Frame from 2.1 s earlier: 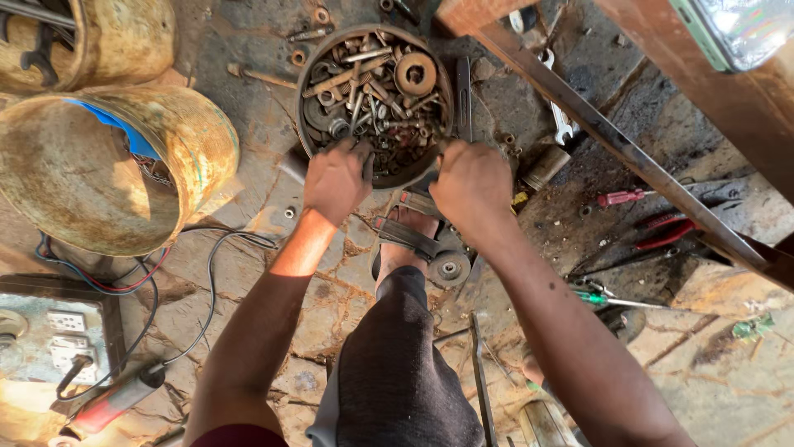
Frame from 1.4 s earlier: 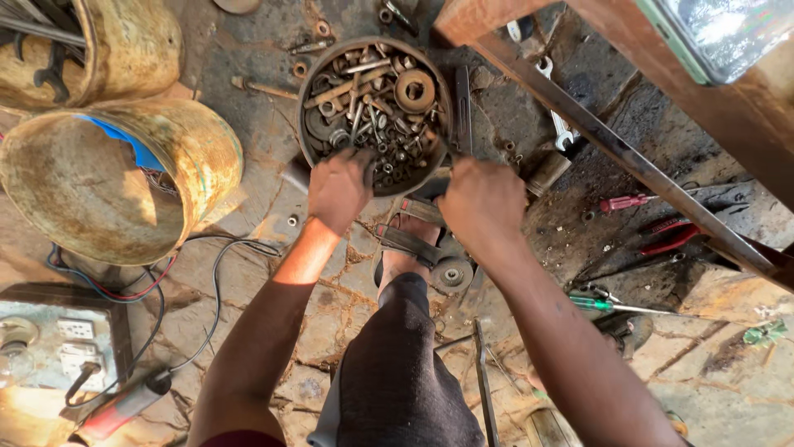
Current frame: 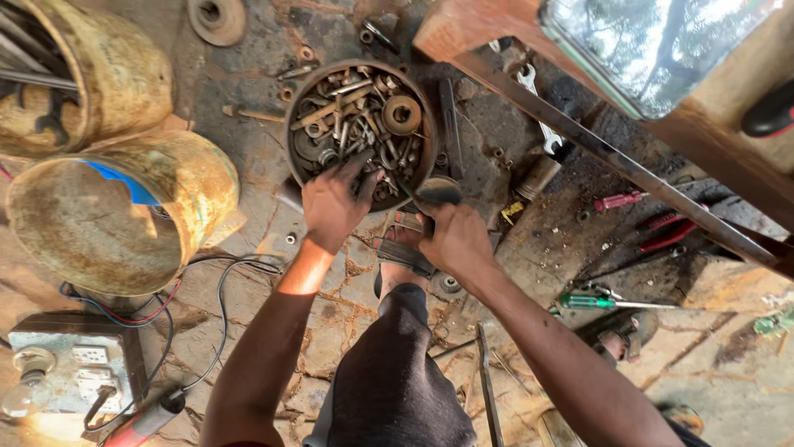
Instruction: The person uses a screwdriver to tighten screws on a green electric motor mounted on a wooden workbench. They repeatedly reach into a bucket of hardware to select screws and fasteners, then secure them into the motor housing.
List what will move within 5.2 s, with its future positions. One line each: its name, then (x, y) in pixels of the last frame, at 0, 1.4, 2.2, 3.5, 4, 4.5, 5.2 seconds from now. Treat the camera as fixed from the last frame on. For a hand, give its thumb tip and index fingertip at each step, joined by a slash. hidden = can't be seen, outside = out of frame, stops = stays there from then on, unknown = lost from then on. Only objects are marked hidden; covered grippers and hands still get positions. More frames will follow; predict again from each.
green-handled screwdriver: (416, 202) (421, 166) (423, 189) (431, 145) (416, 210) (416, 176) (440, 155)
large rusty disc with centre hole: (401, 114) (401, 114) (401, 114) (403, 120) (390, 184) stops
left hand: (380, 167)/(367, 144) (363, 172)/(365, 161) (365, 171)/(364, 161) (368, 178)/(364, 167) (371, 182)/(363, 170) (377, 178)/(365, 172) (369, 187)/(360, 180)
right hand: (395, 236)/(425, 208) (433, 196)/(422, 162) (437, 205)/(436, 190) (438, 167)/(451, 171) (455, 236)/(434, 212) (412, 214)/(440, 198) (450, 207)/(461, 188)

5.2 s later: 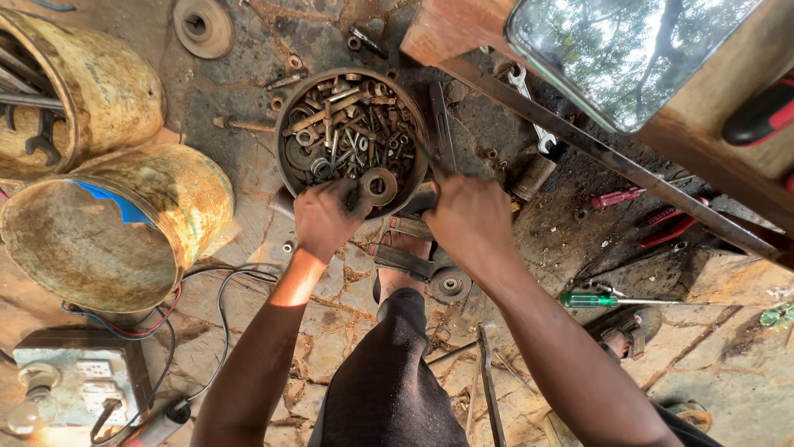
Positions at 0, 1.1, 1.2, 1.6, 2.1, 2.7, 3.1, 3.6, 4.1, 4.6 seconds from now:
green-handled screwdriver: (429, 156) hidden hidden hidden (501, 226) (529, 345) (528, 360) (526, 362) (518, 362) (520, 365)
left hand: (362, 193)/(353, 186) (367, 204)/(354, 193) (367, 203)/(354, 187) (364, 197)/(350, 192) (338, 191)/(346, 181) (360, 129)/(361, 123) (353, 134)/(349, 120) (343, 131)/(338, 116) (351, 120)/(341, 111) (352, 118)/(345, 111)
right hand: (442, 207)/(452, 188) (440, 205)/(443, 209) (436, 214)/(455, 199) (430, 194)/(445, 177) (507, 251)/(508, 240) (555, 374)/(559, 351) (550, 395)/(553, 373) (544, 398)/(553, 377) (535, 399)/(544, 374) (537, 397)/(544, 374)

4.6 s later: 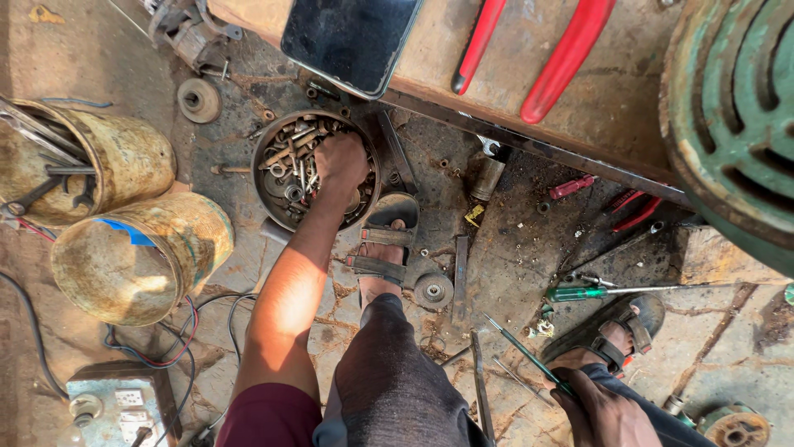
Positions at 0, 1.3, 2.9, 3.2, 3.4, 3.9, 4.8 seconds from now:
green-handled screwdriver: (536, 363) outside outside outside outside outside outside
left hand: (353, 160)/(346, 156) (322, 186)/(327, 187) outside outside/(788, 235) outside outside outside
right hand: (557, 393)/(563, 369) (751, 387)/(715, 408) outside outside outside outside outside

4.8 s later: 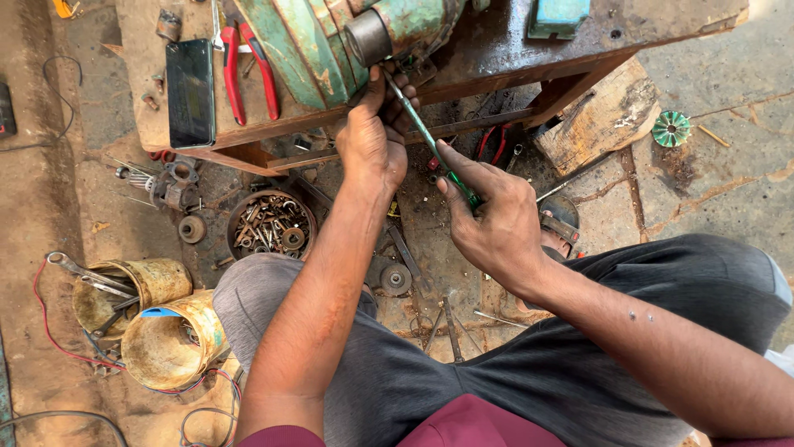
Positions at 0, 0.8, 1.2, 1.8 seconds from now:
right hand: (443, 184)/(443, 141) (432, 184)/(434, 141) (447, 177)/(432, 154) (443, 179)/(443, 184)

